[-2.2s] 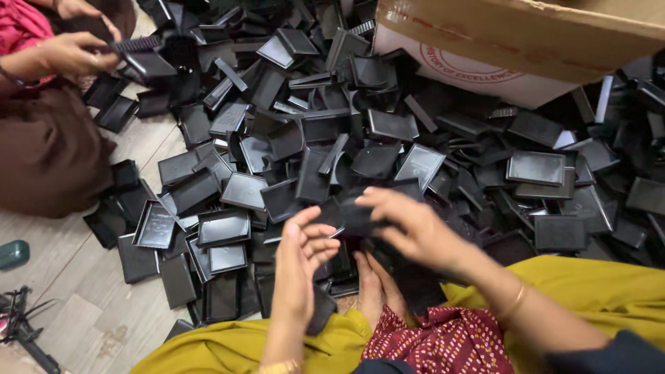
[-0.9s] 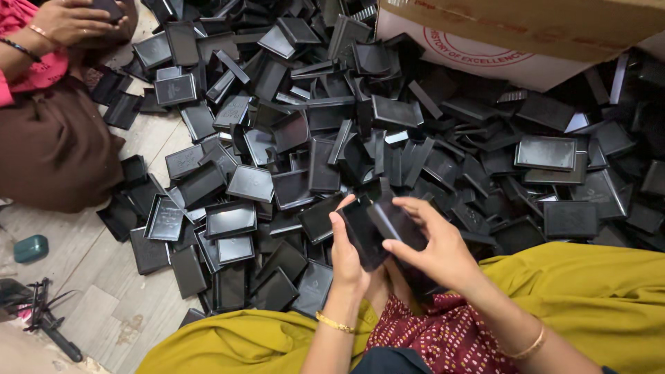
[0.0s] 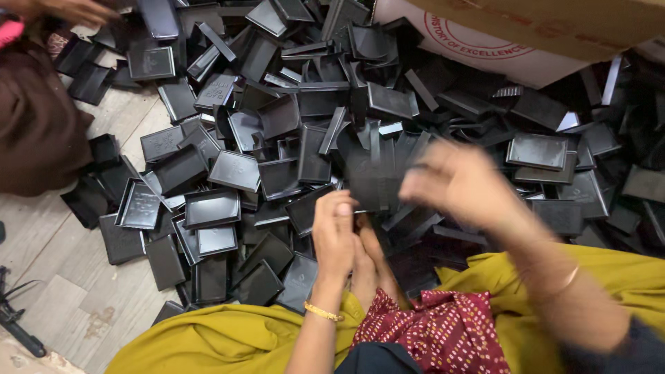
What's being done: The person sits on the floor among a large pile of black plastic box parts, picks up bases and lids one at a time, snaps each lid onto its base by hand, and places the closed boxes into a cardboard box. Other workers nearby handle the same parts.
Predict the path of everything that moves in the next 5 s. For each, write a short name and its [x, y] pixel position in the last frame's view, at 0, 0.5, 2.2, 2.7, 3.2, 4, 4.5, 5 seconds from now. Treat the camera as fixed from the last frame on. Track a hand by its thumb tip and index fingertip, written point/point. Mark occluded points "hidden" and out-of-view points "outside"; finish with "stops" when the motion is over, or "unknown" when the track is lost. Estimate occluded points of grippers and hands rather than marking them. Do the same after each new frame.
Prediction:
black plastic box lid: [372, 189] [361, 211] hidden hidden hidden hidden hidden hidden
black plastic box base: hidden hidden [316, 149] [307, 181] [307, 202] [346, 212] [340, 235] [454, 36]
black plastic box lid: hidden hidden hidden [387, 181] [387, 177] [370, 192] [347, 225] [459, 28]
left hand: [351, 210]/[350, 207] [335, 195]/[335, 171] [311, 192]/[311, 169] [298, 160]/[305, 147] [262, 178]/[297, 159] [310, 188]/[340, 174] [314, 185]/[333, 199] [272, 194]/[264, 199]
right hand: [416, 189]/[420, 176] [431, 164]/[428, 148] [508, 35]/[486, 47] [405, 212]/[406, 190] [388, 188]/[400, 169] [364, 221]/[378, 179] [360, 238]/[348, 225] [472, 48]/[472, 57]

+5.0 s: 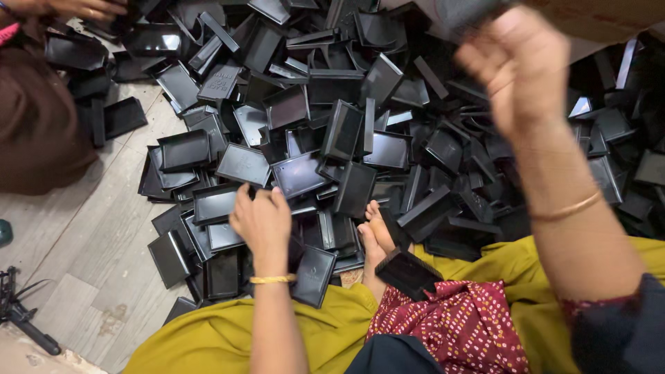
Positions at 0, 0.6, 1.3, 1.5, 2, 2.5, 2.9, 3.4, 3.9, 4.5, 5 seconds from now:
black plastic box lid: [300, 175] [354, 191] [333, 190] [339, 204] hidden hidden hidden hidden hidden hidden hidden
black plastic box base: hidden [430, 142] [346, 186] [347, 200] hidden hidden hidden hidden hidden hidden hidden
black plastic box lid: hidden hidden hidden hidden [311, 195] [304, 202] [331, 197] [338, 202] [339, 200] hidden hidden
black plastic box base: hidden hidden hidden hidden hidden [379, 152] [360, 185] [358, 186] [352, 196] hidden hidden
left hand: [278, 188]/[270, 193] [332, 186]/[337, 163] [300, 177]/[322, 156] [310, 169]/[334, 176] [277, 173]/[273, 180] [279, 198]/[262, 198] [308, 173]/[309, 149] [309, 176]/[334, 154] [310, 180]/[331, 160] [277, 180]/[283, 183] [312, 181]/[297, 162]
right hand: [484, 31]/[484, 41] [426, 154]/[429, 121] [348, 224]/[358, 187] [359, 219]/[350, 211] [380, 156]/[393, 139] [395, 158]/[381, 137] [371, 178]/[368, 142] [358, 206]/[365, 168] [354, 219]/[351, 186] [408, 138]/[408, 127] [386, 137]/[392, 126]

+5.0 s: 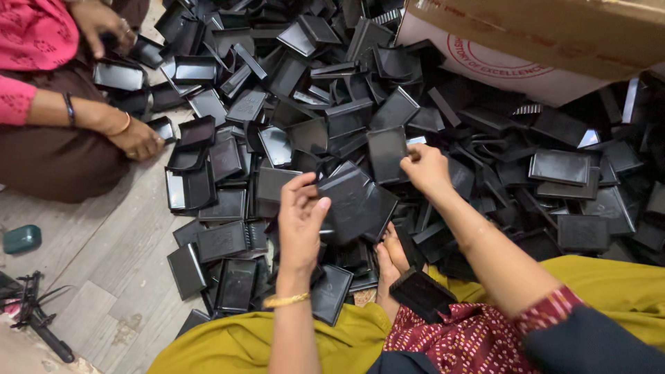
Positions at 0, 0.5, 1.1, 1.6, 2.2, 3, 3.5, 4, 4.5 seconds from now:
black plastic box lid: [346, 203] [351, 234] [356, 231] [538, 41] hidden hidden hidden hidden hidden
black plastic box base: [388, 155] [360, 229] [360, 224] [542, 38] hidden hidden hidden hidden hidden
black plastic box lid: hidden hidden hidden hidden [269, 210] [352, 210] [353, 223] hidden hidden
black plastic box base: hidden hidden hidden hidden [385, 188] [368, 206] [356, 214] hidden hidden
left hand: [329, 200]/[314, 181] [326, 194]/[341, 176] [326, 190]/[338, 204] [230, 203]/[223, 207] [265, 210]/[253, 195] [331, 188]/[353, 172] [311, 186]/[320, 203] [224, 179]/[224, 176] [242, 180]/[235, 155]
right hand: [398, 161]/[404, 151] [360, 241]/[365, 210] [371, 235]/[359, 225] [542, 59]/[524, 66] [380, 206]/[384, 168] [365, 229]/[366, 181] [367, 238]/[365, 213] [582, 42]/[550, 31] [367, 217]/[338, 180]

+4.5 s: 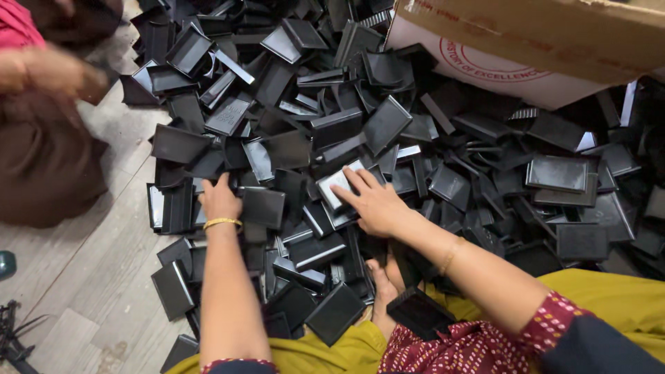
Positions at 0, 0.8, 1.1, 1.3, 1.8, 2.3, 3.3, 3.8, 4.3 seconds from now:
black plastic box lid: hidden [322, 198] [379, 204] [387, 203] [383, 250] hidden hidden hidden hidden
black plastic box base: hidden [426, 171] [427, 189] [402, 204] [391, 239] hidden hidden hidden hidden
black plastic box base: hidden hidden hidden hidden hidden [293, 151] [365, 214] [374, 232] hidden
black plastic box lid: hidden hidden hidden hidden hidden hidden [387, 205] [372, 241] hidden
left hand: [231, 190]/[224, 164] [323, 195]/[309, 182] [362, 183]/[367, 159] [375, 189]/[387, 162] [366, 208]/[355, 226] [315, 184]/[285, 155] [336, 191]/[361, 177] [327, 203]/[346, 218] [360, 196]/[358, 172]
right hand: [362, 225]/[331, 188] [424, 195]/[433, 151] [439, 203]/[442, 166] [406, 228]/[414, 185] [399, 262]/[399, 241] [451, 140]/[462, 121] [389, 248]/[395, 209] [387, 264]/[391, 236] [452, 125]/[455, 105]

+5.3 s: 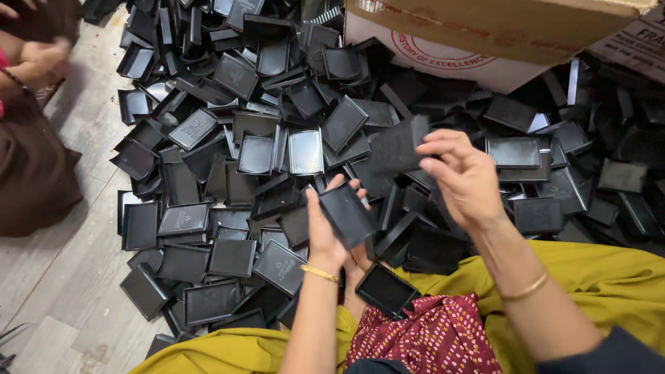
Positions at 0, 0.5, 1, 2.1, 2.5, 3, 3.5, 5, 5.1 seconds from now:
black plastic box base: [346, 215] [349, 201] [352, 206] hidden hidden hidden hidden hidden hidden
black plastic box lid: [400, 145] [367, 191] [360, 201] hidden hidden hidden hidden hidden hidden
black plastic box lid: hidden hidden hidden [326, 192] [348, 209] [358, 206] [361, 216] hidden hidden
black plastic box base: hidden hidden hidden [374, 176] [373, 202] [371, 205] [365, 205] hidden hidden
left hand: [307, 190]/[342, 174] [313, 182]/[340, 163] [325, 177]/[350, 165] [299, 186]/[302, 165] [321, 182]/[349, 174] [333, 182]/[354, 166] [323, 177]/[328, 193] [368, 193]/[378, 173] [365, 186]/[377, 172]
right hand: [419, 171]/[419, 157] [373, 227]/[381, 182] [374, 231]/[372, 194] [386, 190]/[393, 176] [365, 220]/[377, 165] [355, 225]/[373, 181] [368, 234]/[369, 217] [388, 191]/[393, 168] [379, 208]/[382, 180]

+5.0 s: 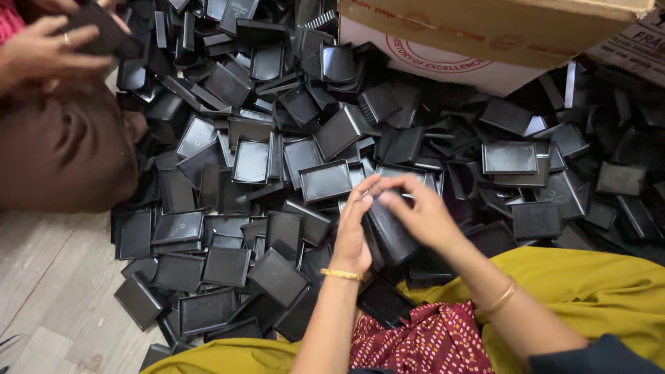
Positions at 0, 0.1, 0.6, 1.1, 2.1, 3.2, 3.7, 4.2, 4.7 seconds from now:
black plastic box base: [372, 239] [375, 236] [364, 212] [362, 200] hidden hidden hidden hidden hidden
black plastic box lid: [393, 231] [389, 222] [372, 208] [362, 212] hidden hidden hidden hidden hidden
black plastic box base: hidden hidden hidden hidden [344, 153] [361, 179] [354, 213] [361, 215] [370, 223]
black plastic box lid: hidden hidden hidden hidden hidden [373, 141] [397, 183] [370, 209] [377, 219]
left hand: [364, 198]/[374, 178] [361, 191]/[374, 176] [332, 182]/[361, 171] [333, 173]/[334, 188] [346, 182]/[333, 148] [365, 199]/[350, 156] [320, 198]/[338, 170] [331, 191]/[348, 172] [344, 196]/[357, 176]
right hand: [385, 196]/[389, 173] [376, 213]/[379, 184] [373, 231]/[376, 195] [371, 225]/[376, 207] outside [383, 141]/[361, 132] [417, 183]/[408, 175] [378, 243]/[379, 198] [384, 248]/[376, 207]

